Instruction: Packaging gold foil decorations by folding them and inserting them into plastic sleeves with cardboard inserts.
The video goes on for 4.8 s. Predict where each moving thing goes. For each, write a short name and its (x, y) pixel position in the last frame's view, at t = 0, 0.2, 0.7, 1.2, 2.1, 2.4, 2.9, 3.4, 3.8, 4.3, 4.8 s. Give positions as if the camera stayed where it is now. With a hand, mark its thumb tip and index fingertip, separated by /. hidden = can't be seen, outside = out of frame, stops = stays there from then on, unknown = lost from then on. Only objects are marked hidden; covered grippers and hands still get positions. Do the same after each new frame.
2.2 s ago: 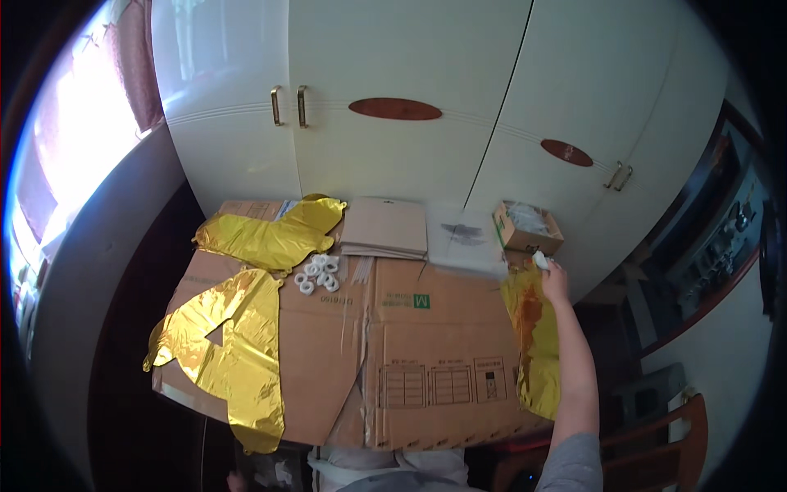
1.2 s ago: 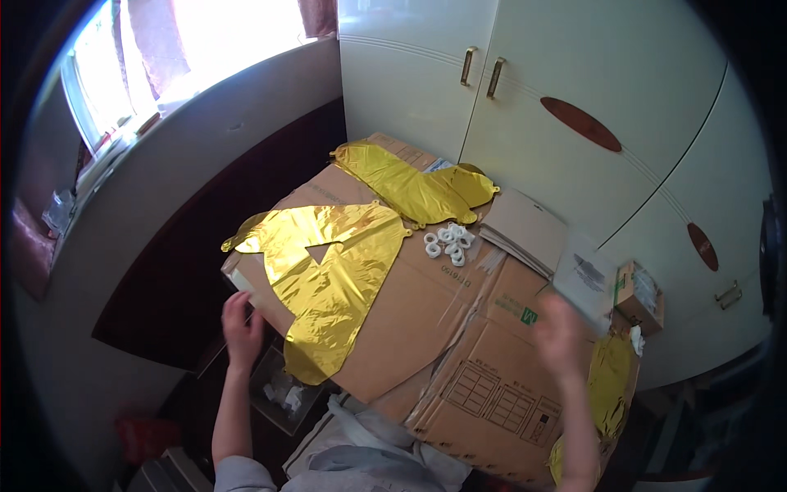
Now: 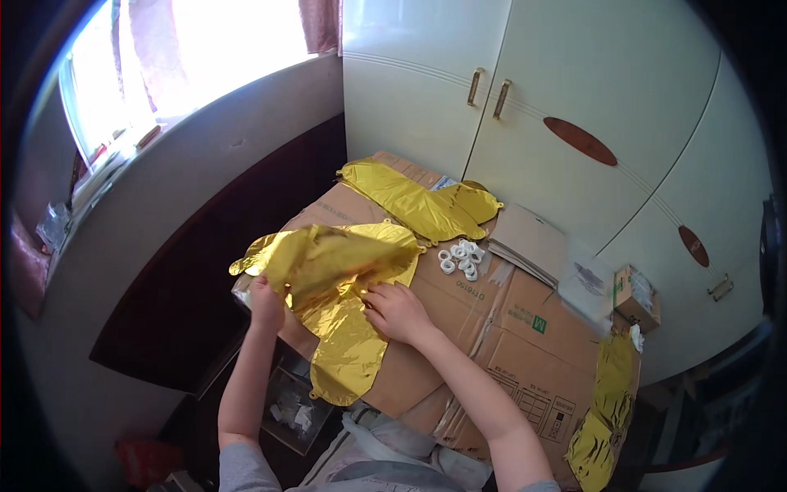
gold foil letter A balloon: (326, 264) (303, 220) (343, 261) (341, 240) (109, 216) (263, 313) (475, 348) (549, 373) (562, 372) (516, 363) (503, 358)
left hand: (280, 273)/(282, 265) (219, 241)/(223, 235) (309, 229)/(306, 214) (331, 215)/(325, 216) (94, 226)/(93, 218) (226, 330)/(229, 319) (456, 375)/(463, 357) (532, 417)/(545, 397) (493, 373)/(496, 364) (473, 362)/(476, 332) (466, 410)/(490, 370)
right hand: (367, 312)/(366, 294) (366, 303)/(368, 275) (369, 299)/(381, 266) (366, 299)/(377, 263) (371, 292)/(387, 254) (367, 344)/(379, 258) (496, 390)/(492, 372) (564, 385)/(559, 380) (610, 394)/(605, 393) (552, 361)/(554, 367) (545, 354)/(559, 350)

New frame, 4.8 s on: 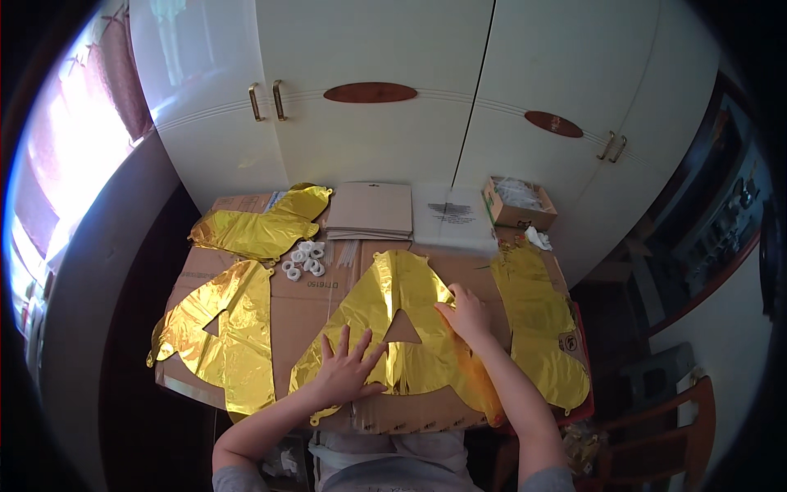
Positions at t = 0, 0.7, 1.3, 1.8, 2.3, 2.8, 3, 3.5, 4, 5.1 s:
long gold foil letter balloon: (539, 320) (539, 320) (539, 320) (539, 320) (539, 320) (539, 320) (539, 320) (541, 321) (541, 325) (676, 245)
left hand: (384, 391)/(383, 345) (380, 401)/(377, 360) (382, 404)/(383, 363) unknown
right hand: (437, 304)/(452, 292) (462, 243)/(460, 243) (476, 253)/(474, 246) (476, 246)/(475, 241) (442, 251)/(439, 237) (522, 366)/(529, 337) (519, 383)/(525, 355) (531, 367)/(531, 363) (546, 355)/(544, 354) (702, 239)/(695, 229)

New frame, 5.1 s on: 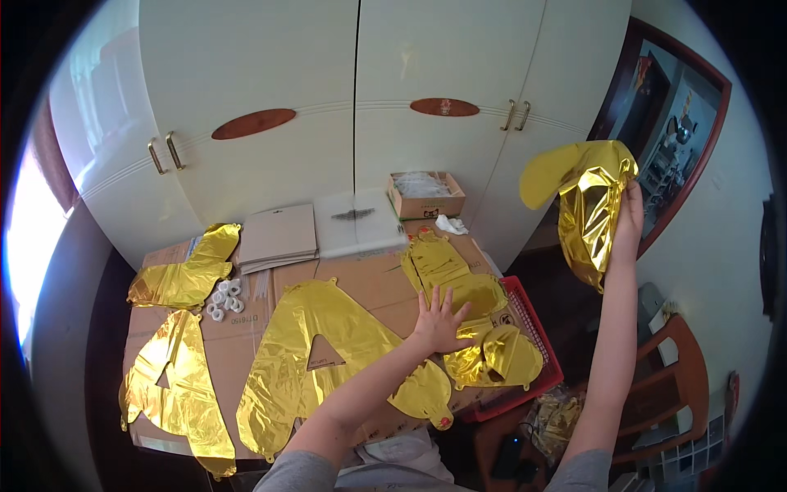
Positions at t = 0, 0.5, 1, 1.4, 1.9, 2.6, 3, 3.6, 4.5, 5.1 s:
long gold foil letter balloon: (590, 197) (405, 271) (332, 351) (336, 364) stops
left hand: (473, 341)/(466, 302) (472, 413)/(487, 388) (299, 373)/(300, 356) (336, 382)/(339, 344) (324, 381)/(336, 345) (314, 359)/(302, 321) (295, 345)/(280, 312) (299, 347)/(278, 314) (297, 345)/(275, 313) (229, 312)/(221, 298)
right hand: (622, 183)/(612, 174) (428, 290)/(430, 280) (344, 418)/(340, 411) (362, 391)/(358, 370) (387, 341)/(381, 321) (347, 311)/(340, 296) (339, 301)/(332, 286) (340, 304)/(332, 287) (388, 244)/(388, 234) (454, 228)/(460, 226)

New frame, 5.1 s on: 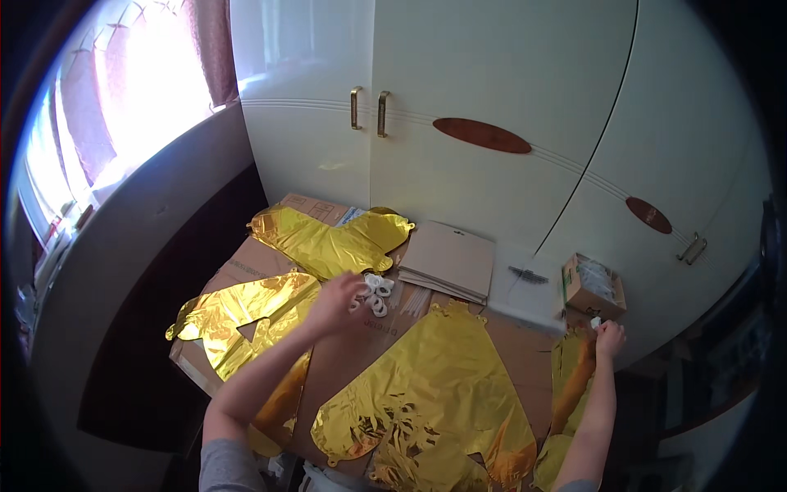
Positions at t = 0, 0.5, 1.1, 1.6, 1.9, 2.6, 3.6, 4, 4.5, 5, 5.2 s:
gold foil letter L balloon: (332, 245) (332, 245) (326, 239) (324, 237) (327, 237) (325, 237) (324, 237) (327, 236) (329, 233) (325, 217) (317, 216)
left hand: (366, 306)/(365, 287) (321, 262)/(325, 256) (327, 267)/(329, 261) (326, 262)/(327, 263) (328, 259)/(328, 263) (326, 258)/(326, 260) (329, 260)/(330, 262) (325, 256)/(326, 257) (302, 247)/(302, 242) (295, 241)/(296, 236) (298, 242)/(289, 235)
right hand: (598, 330)/(604, 330) (408, 283)/(412, 259) (352, 265)/(353, 263) (343, 261)/(349, 252) (353, 263)/(354, 253) (348, 270)/(345, 264) (344, 258)/(348, 254) (347, 272)/(352, 266) (362, 268)/(371, 230) (372, 214)/(411, 191) (363, 201)/(365, 193)

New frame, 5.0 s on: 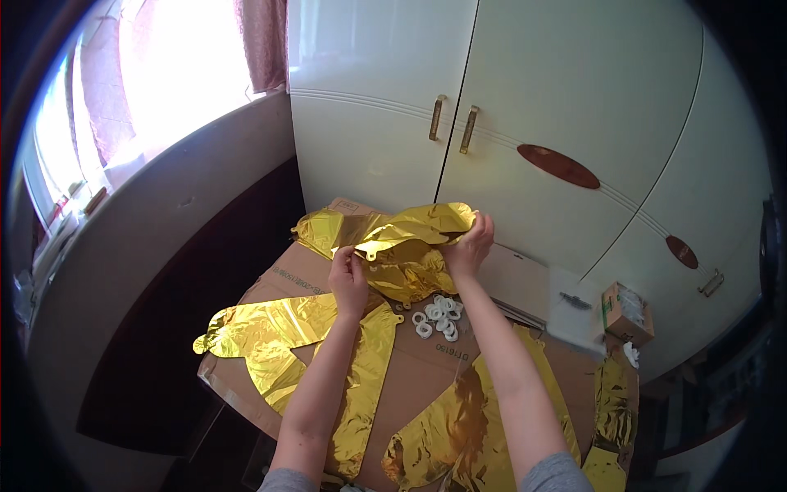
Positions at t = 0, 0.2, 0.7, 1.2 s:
gold foil letter L balloon: (387, 231) (381, 230) (375, 220) (441, 269)
left hand: (353, 254)/(353, 249) (356, 256)/(346, 248) (389, 275)/(385, 266) (416, 284)/(408, 252)
right hand: (435, 231)/(478, 212) (433, 219)/(437, 211) (437, 181)/(435, 178) (518, 210)/(516, 191)

